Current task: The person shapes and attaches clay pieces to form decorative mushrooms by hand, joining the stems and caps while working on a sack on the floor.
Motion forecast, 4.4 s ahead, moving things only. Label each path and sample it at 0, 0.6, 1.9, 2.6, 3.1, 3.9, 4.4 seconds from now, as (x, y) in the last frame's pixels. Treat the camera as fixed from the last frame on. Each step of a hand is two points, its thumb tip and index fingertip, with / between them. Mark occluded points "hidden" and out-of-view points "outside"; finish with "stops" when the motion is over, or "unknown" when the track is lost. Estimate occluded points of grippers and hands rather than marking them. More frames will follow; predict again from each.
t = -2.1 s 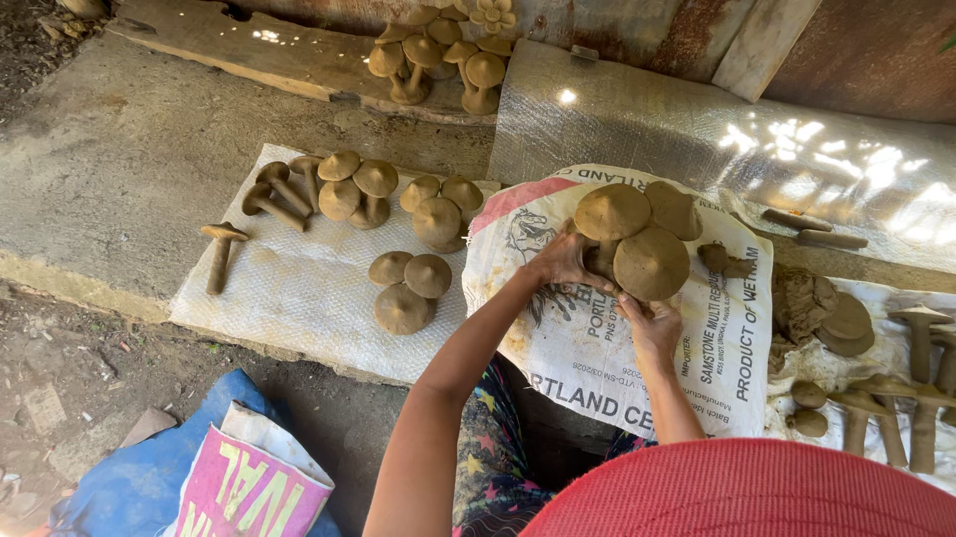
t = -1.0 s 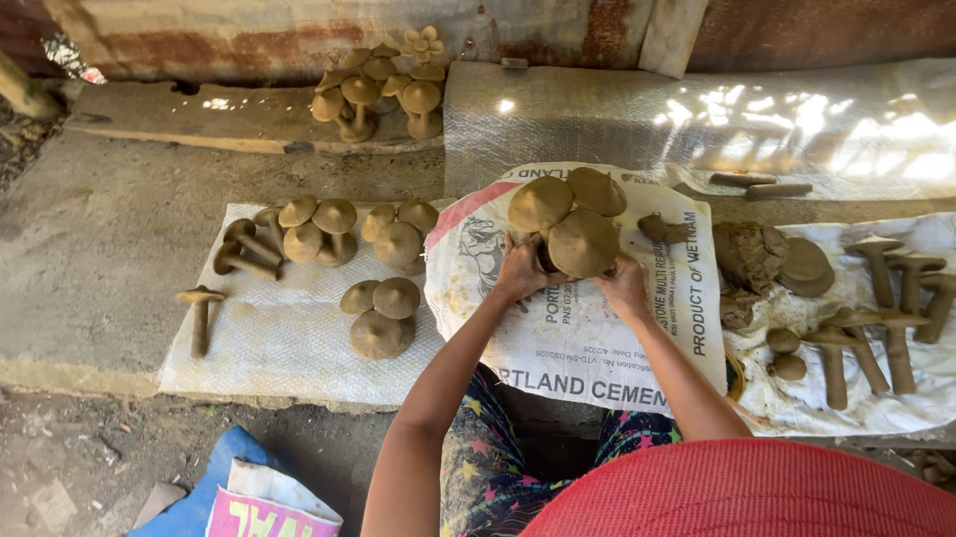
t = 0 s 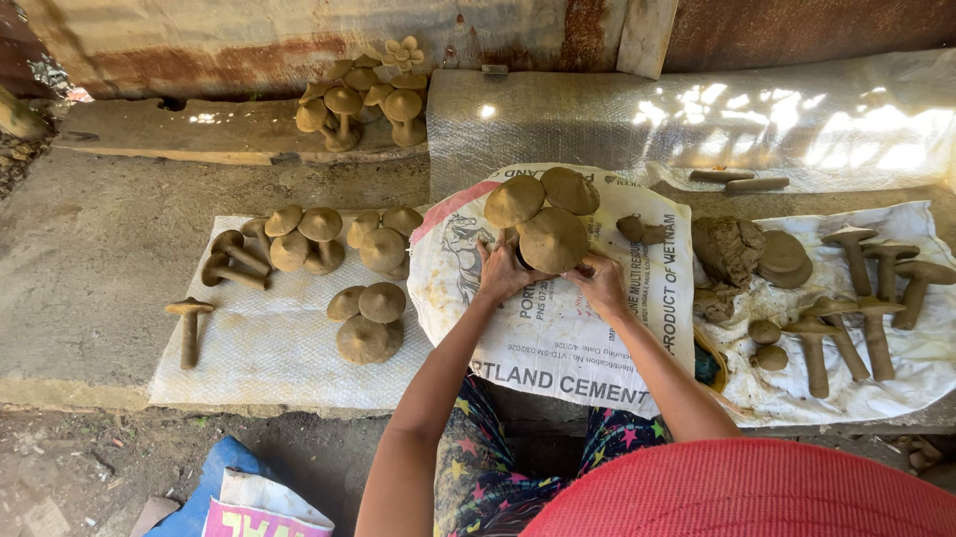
left hand: (555, 278)/(521, 236) (533, 270)/(515, 230) (529, 264)/(520, 240) (535, 280)/(515, 242) (534, 278)/(523, 242) (529, 279)/(527, 249) (525, 270)/(524, 243)
right hand: (563, 274)/(566, 266) (563, 269)/(562, 236) (560, 252)/(567, 249) (559, 253)/(569, 249) (563, 259)/(566, 247) (564, 263)/(566, 260) (542, 282)/(556, 255)

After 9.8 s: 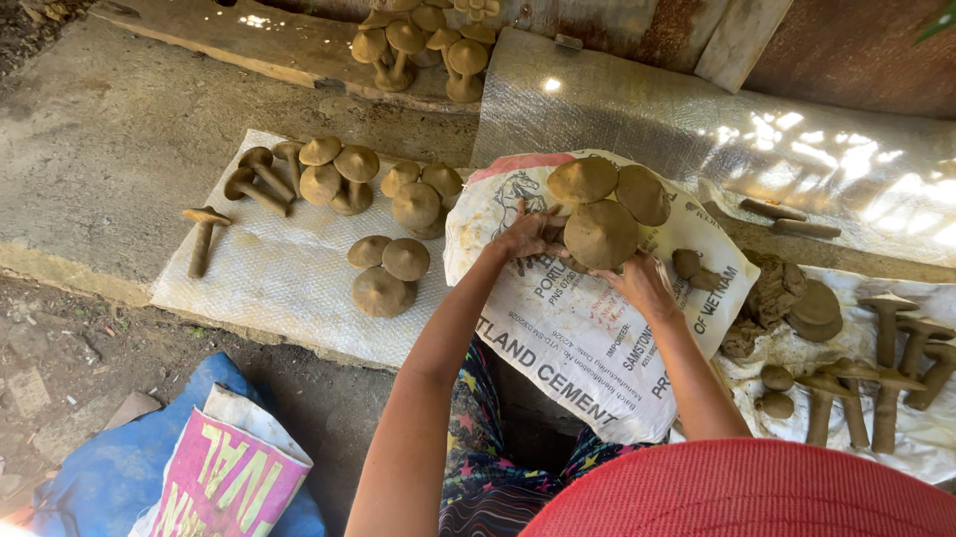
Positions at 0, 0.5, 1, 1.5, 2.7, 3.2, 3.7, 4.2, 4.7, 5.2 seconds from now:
left hand: (566, 260)/(578, 222) (563, 262)/(578, 230) (563, 262)/(578, 231) (562, 262)/(574, 230) (564, 273)/(567, 215) (554, 264)/(569, 205) stops
right hand: (593, 277)/(619, 258) (609, 264)/(614, 266) (614, 263)/(616, 255) (614, 262)/(618, 269) (614, 261)/(621, 231) (597, 261)/(613, 237) (594, 248)/(614, 225) (588, 263)/(614, 225) (603, 262)/(617, 235) (603, 256)/(618, 235)

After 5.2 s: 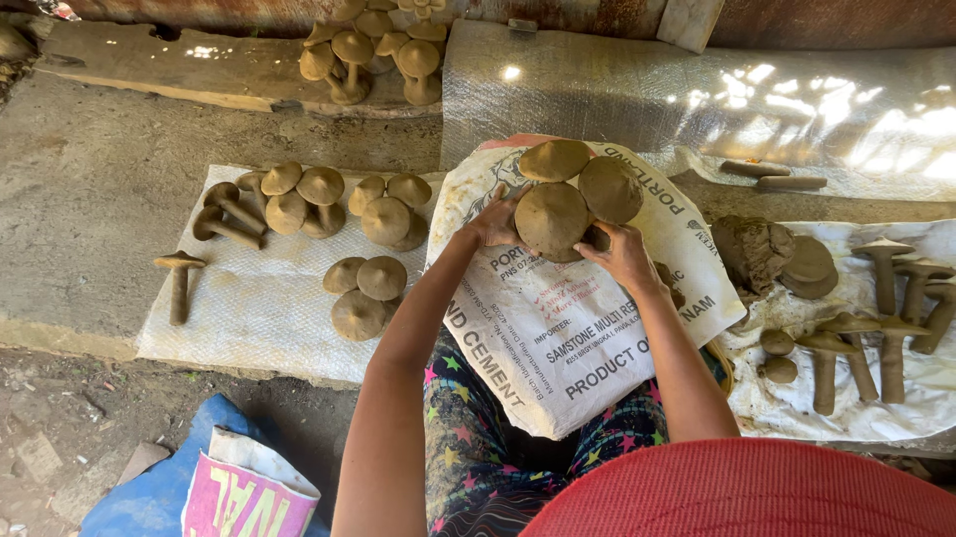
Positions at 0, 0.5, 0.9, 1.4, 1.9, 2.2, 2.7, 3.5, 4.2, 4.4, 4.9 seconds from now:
large three-cap clay mushroom cluster: (572, 197) (572, 198) (571, 199) (574, 198) (573, 197) (571, 198) (570, 198) (570, 198) (561, 230) stops
small clay lump: (669, 283) (669, 283) (669, 283) (669, 283) (669, 283) (669, 283) (669, 283) (669, 283) (618, 332) (586, 361) (568, 379)
left hand: (534, 261)/(541, 199) (534, 262)/(541, 204) (535, 262)/(540, 197) (533, 262)/(540, 200) (534, 260)/(539, 193) (536, 261)/(541, 198) (535, 262)/(541, 201) (536, 259)/(539, 191) (585, 369)/(576, 299) (596, 367)/(601, 327) (583, 366)/(590, 350)
right hand: (579, 248)/(592, 225) (576, 250)/(590, 225) (571, 255)/(592, 221) (572, 246)/(587, 222) (570, 253)/(593, 218) (565, 258)/(589, 217) (559, 252)/(586, 214) (581, 255)/(591, 221) (644, 330)/(645, 311) (609, 366)/(615, 326) (594, 374)/(600, 355)

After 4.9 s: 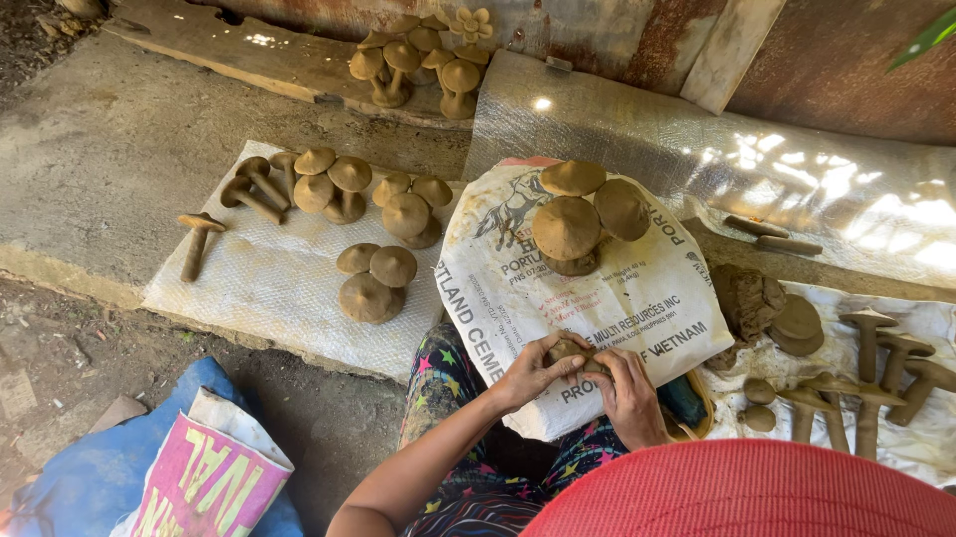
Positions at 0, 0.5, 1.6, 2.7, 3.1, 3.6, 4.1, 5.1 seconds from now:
large three-cap clay mushroom cluster: (584, 213) (584, 213) (584, 213) (584, 213) (584, 213) (604, 192) (601, 188) (607, 179)
small clay lump: (572, 355) (541, 321) (676, 300) (672, 309) stops
small torn clay piece: hidden (639, 332) (691, 347) (648, 327) (598, 299) (543, 269) stops
left hand: (583, 360)/(591, 350) (553, 328)/(546, 306) (685, 322)/(687, 283) (647, 344)/(673, 320) (569, 289)/(565, 269) (574, 250)/(572, 230) (587, 249)/(593, 226) (588, 245)/(593, 229)
right hand: (590, 375)/(598, 358) (647, 343)/(644, 340) (706, 352)/(702, 346) (656, 336)/(652, 328) (632, 322)/(640, 304) (615, 271)/(616, 259) (602, 250)/(606, 240) (576, 277)/(599, 254)

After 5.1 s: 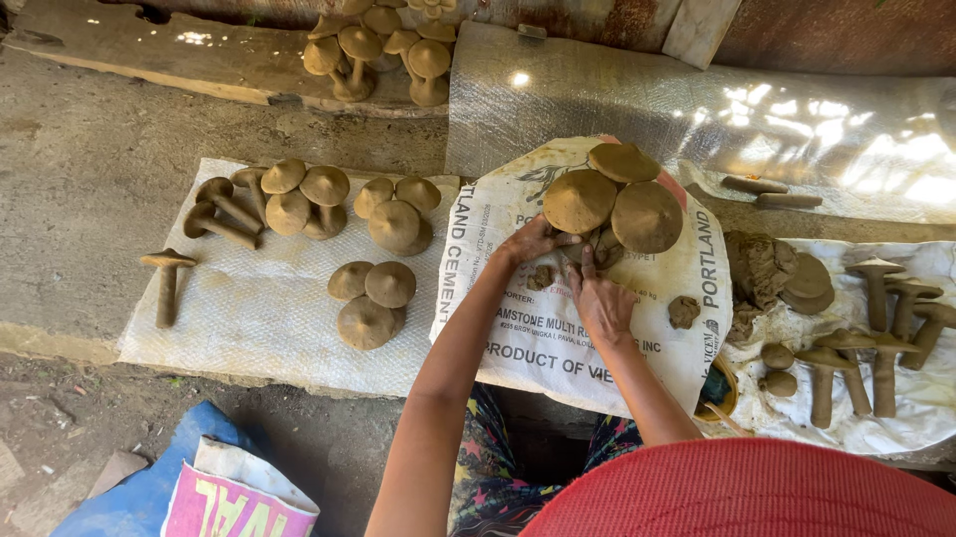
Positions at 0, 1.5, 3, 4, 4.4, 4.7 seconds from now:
right hand: (569, 277)/(589, 249) (599, 268)/(622, 237) (596, 259)/(613, 235) (603, 262)/(618, 230) (593, 273)/(618, 224) (603, 254)/(618, 237)

